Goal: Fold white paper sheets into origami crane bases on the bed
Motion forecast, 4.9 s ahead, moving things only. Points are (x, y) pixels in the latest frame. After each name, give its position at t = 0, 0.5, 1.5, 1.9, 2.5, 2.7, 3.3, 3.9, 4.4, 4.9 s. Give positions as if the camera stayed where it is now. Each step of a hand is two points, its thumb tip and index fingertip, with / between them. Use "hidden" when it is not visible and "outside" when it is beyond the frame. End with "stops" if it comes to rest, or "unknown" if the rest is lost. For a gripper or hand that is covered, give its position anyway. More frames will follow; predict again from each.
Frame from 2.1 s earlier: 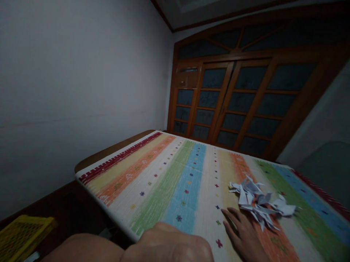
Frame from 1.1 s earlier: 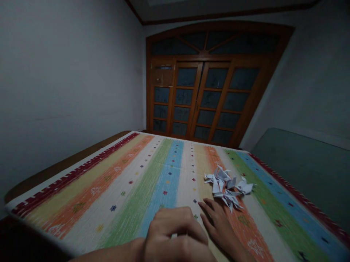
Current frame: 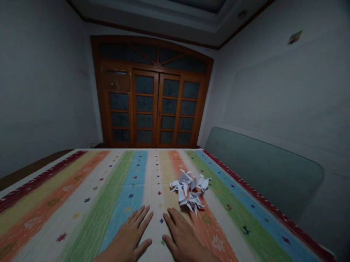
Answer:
white paper crane (unfolds into a square sheet): (183, 195) (183, 195) (183, 195) (183, 193) (155, 211) (156, 218) (156, 220) (152, 216) (152, 222) (151, 223)
left hand: (149, 239)/(154, 213) (145, 231)/(148, 206) (144, 233)/(146, 209) (144, 233)/(148, 209) (144, 223)/(151, 208) (146, 226)/(153, 219) (146, 234)/(153, 229) (153, 229)/(154, 227) (156, 226)/(153, 227) (151, 223)/(149, 207)
right hand: (165, 240)/(163, 215) (165, 236)/(162, 209) (172, 221)/(164, 211) (184, 207)/(178, 198) (163, 219)/(160, 222) (160, 224)/(157, 227) (166, 222)/(160, 217) (157, 235)/(155, 225) (154, 230)/(150, 236) (151, 227)/(156, 234)

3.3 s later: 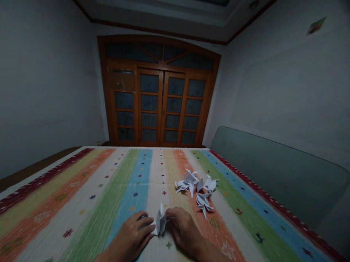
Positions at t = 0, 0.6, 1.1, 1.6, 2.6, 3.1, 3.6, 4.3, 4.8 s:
white paper crane (unfolds into a square sheet): (160, 221) (157, 217) (157, 223) (156, 224) (160, 224) (166, 225) (163, 226) (163, 224) (161, 220)
left hand: (151, 234)/(157, 229) (158, 230)/(159, 228) (160, 227)/(158, 228) (156, 224)/(154, 207) (157, 215)/(156, 205) (158, 219)/(161, 211) (163, 222)/(156, 202) (164, 219)/(159, 214) (162, 214)/(158, 215)
right hand: (170, 224)/(165, 218) (162, 237)/(159, 225) (158, 231)/(155, 237) (155, 228)/(160, 235) (159, 212)/(162, 217) (165, 210)/(164, 215) (164, 210)/(165, 216) (164, 219)/(163, 210) (162, 221)/(165, 200)

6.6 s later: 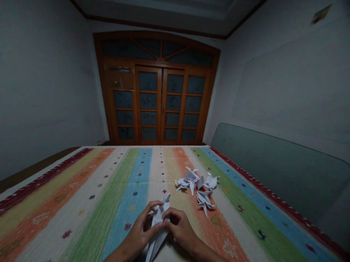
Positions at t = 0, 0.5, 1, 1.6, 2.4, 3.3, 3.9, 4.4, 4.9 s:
white paper crane (unfolds into a square sheet): (159, 223) (160, 219) (159, 215) (160, 215) (159, 216) (160, 215) (161, 211) stops
left hand: (163, 223)/(163, 208) (161, 218)/(155, 221) (157, 213)/(155, 207) (155, 214)/(155, 209) (158, 216)/(156, 206) (155, 213)/(157, 215) (159, 215)/(158, 205) (154, 209)/(153, 209) (152, 209)/(153, 206)
right hand: (160, 224)/(162, 224) (165, 220)/(167, 220) (163, 216)/(167, 204) (165, 211)/(165, 210) (163, 217)/(164, 207) (165, 216)/(163, 221) (167, 210)/(166, 208) (167, 207)/(169, 204) (165, 209)/(166, 213)

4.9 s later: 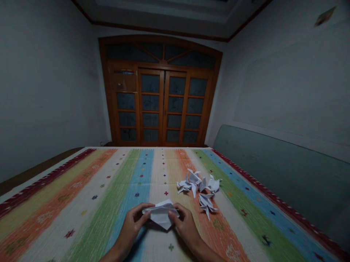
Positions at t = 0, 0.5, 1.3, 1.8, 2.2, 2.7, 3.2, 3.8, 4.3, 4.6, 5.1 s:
white paper crane (unfolds into a square sheet): (161, 214) (159, 215) (159, 216) (161, 216) (163, 215) (163, 219) (161, 216) (160, 204) (158, 210) (157, 219) (156, 224)
left hand: (154, 211)/(155, 208) (156, 219)/(153, 209) (150, 224)/(158, 209) (163, 227)/(161, 208) (161, 226)/(161, 210) (160, 224)/(165, 213) (151, 213)/(150, 197) (141, 204)/(143, 198) (135, 217)/(154, 209) (140, 225)/(150, 232) (153, 244)/(159, 218)
right hand: (167, 211)/(167, 215) (162, 222)/(163, 215) (162, 232)/(165, 213) (165, 219)/(165, 215) (169, 221)/(170, 207) (169, 228)/(168, 214) (176, 213)/(176, 205) (184, 204)/(182, 199) (173, 210)/(169, 212) (168, 213)/(165, 225) (166, 233)/(161, 213)

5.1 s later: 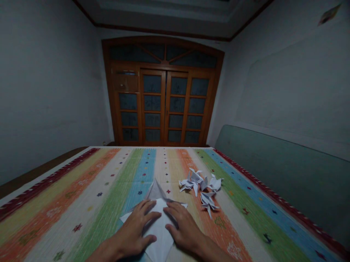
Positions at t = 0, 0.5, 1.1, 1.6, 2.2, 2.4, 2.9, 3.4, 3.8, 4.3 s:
white paper crane (unfolds into a square sheet): (159, 221) (158, 219) (146, 206) (139, 199) (137, 196) stops
white paper crane: (186, 184) (186, 184) (186, 184) (186, 184) (174, 189) (167, 202) (164, 226) (165, 222) (168, 215) (167, 210)
left hand: (156, 240)/(161, 216) (158, 245)/(163, 210) (151, 216)/(151, 197) (146, 207)/(143, 192) (147, 204)/(148, 191) (152, 208)/(157, 200) (161, 230)/(164, 219) (163, 238)/(166, 218) (163, 227)/(166, 215) (163, 218)/(163, 208)
right hand: (169, 230)/(163, 210) (166, 230)/(167, 203) (184, 202)/(179, 190) (182, 202)/(183, 187) (178, 203)/(173, 193) (176, 207)/(170, 202) (172, 220)/(168, 219) (170, 226)/(165, 209) (171, 215)/(177, 198) (170, 211)/(177, 194)

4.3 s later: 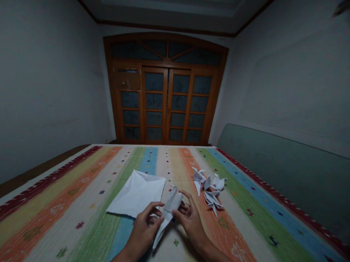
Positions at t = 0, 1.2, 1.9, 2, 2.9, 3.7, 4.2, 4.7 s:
white paper crane: (170, 209) (172, 215) (170, 217) (171, 218) (171, 219) (174, 222) (171, 219) (169, 217)
left hand: (165, 217)/(165, 207) (171, 219)/(168, 210) (167, 218)/(172, 206) (169, 219)/(175, 214) (171, 217)/(166, 201) (175, 218)/(176, 212) (170, 213)/(168, 215) (166, 213)/(164, 209)
right hand: (172, 210)/(180, 193) (173, 215)/(170, 212) (172, 213)/(173, 216) (172, 214)/(173, 216) (174, 217)/(172, 211) (173, 218)/(177, 203) (174, 214)/(173, 202) (170, 211)/(172, 216)

